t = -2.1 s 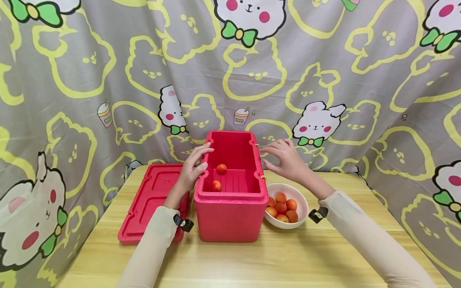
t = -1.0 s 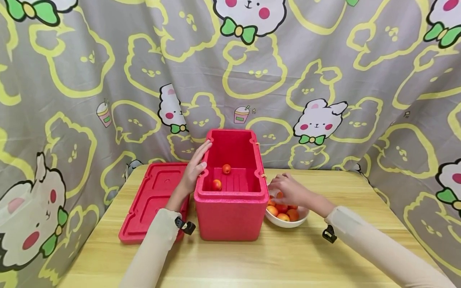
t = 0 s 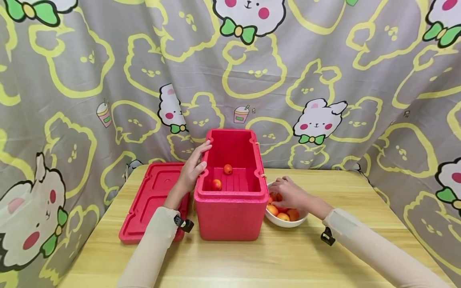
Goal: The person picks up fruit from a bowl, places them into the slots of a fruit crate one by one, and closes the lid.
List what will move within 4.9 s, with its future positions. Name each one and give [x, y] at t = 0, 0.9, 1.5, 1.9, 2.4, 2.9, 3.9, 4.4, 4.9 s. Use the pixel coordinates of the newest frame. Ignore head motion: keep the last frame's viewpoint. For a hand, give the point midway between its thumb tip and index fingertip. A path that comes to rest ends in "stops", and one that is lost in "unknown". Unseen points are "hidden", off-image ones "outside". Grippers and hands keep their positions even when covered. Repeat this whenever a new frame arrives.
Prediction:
small orange-red apricot: [273, 197] [273, 195] [272, 188] [273, 180] [276, 165] [273, 153] [247, 147] [240, 154] [236, 165]
right hand: [270, 201] [271, 200] [271, 191] [273, 183] [276, 167] [274, 155] [246, 150] [239, 159] [238, 162]

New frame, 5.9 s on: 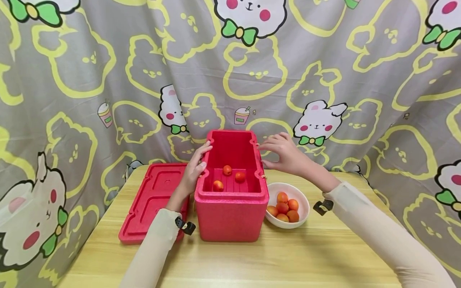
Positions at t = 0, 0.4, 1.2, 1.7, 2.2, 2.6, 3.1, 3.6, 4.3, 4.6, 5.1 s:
yellow-orange apricot: [272, 211] [272, 211] [272, 211] [270, 206] [270, 204] [271, 202] [273, 193] [275, 179] [272, 154] [266, 149] [247, 152]
right hand: [261, 157] [271, 169] [273, 204] [271, 207] [269, 204] [270, 203] [273, 195] [276, 182] [275, 157] [267, 152] [250, 155]

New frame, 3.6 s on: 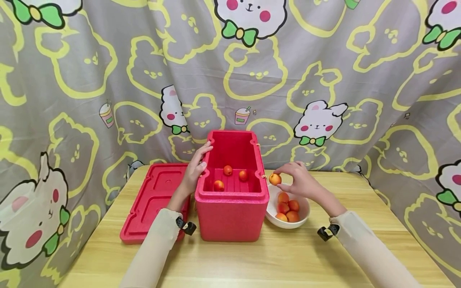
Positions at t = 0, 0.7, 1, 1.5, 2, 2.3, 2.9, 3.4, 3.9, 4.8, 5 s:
yellow-orange apricot: [275, 179] [272, 154] [266, 149] [247, 152] [240, 159] [238, 163] hidden hidden hidden hidden hidden
right hand: [277, 182] [275, 157] [268, 152] [250, 155] [242, 163] [240, 167] [240, 165] [249, 159] [269, 161] [281, 196] [282, 202]

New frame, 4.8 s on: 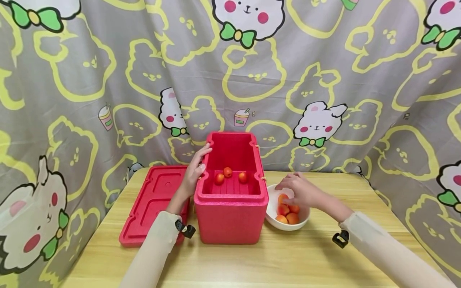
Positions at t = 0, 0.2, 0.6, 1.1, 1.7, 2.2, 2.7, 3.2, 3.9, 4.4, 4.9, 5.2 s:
red-blushed apricot: [283, 210] [283, 210] [281, 210] [273, 207] [270, 203] [271, 197] [276, 183] [278, 162] [253, 152] [239, 161] [233, 171] [227, 183]
right hand: [281, 197] [282, 203] [283, 208] [275, 210] [269, 206] [270, 201] [278, 185] [281, 166] [259, 155] [244, 164] stops

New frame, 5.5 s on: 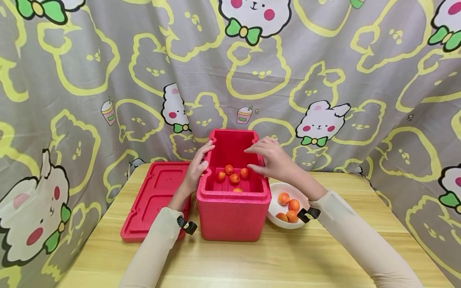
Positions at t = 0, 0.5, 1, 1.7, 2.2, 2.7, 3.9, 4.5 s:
orange-red apricot: [284, 198] [284, 198] [284, 198] [284, 198] [286, 198] [281, 199] [278, 184] [281, 166]
right hand: [248, 161] [268, 159] [281, 178] [283, 199] [283, 203] [279, 203] [278, 187] [281, 169]

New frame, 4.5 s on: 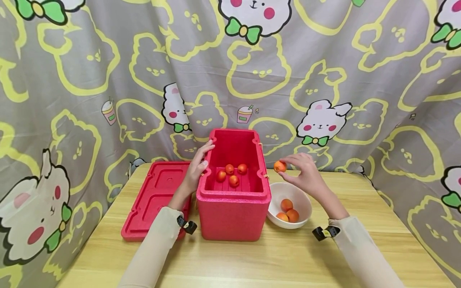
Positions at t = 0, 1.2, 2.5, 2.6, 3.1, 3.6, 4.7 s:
orange-red apricot: [280, 166] [259, 148] [244, 180] stops
right hand: [281, 169] [260, 151] [245, 160] [246, 160] [258, 157] [277, 164] [285, 202]

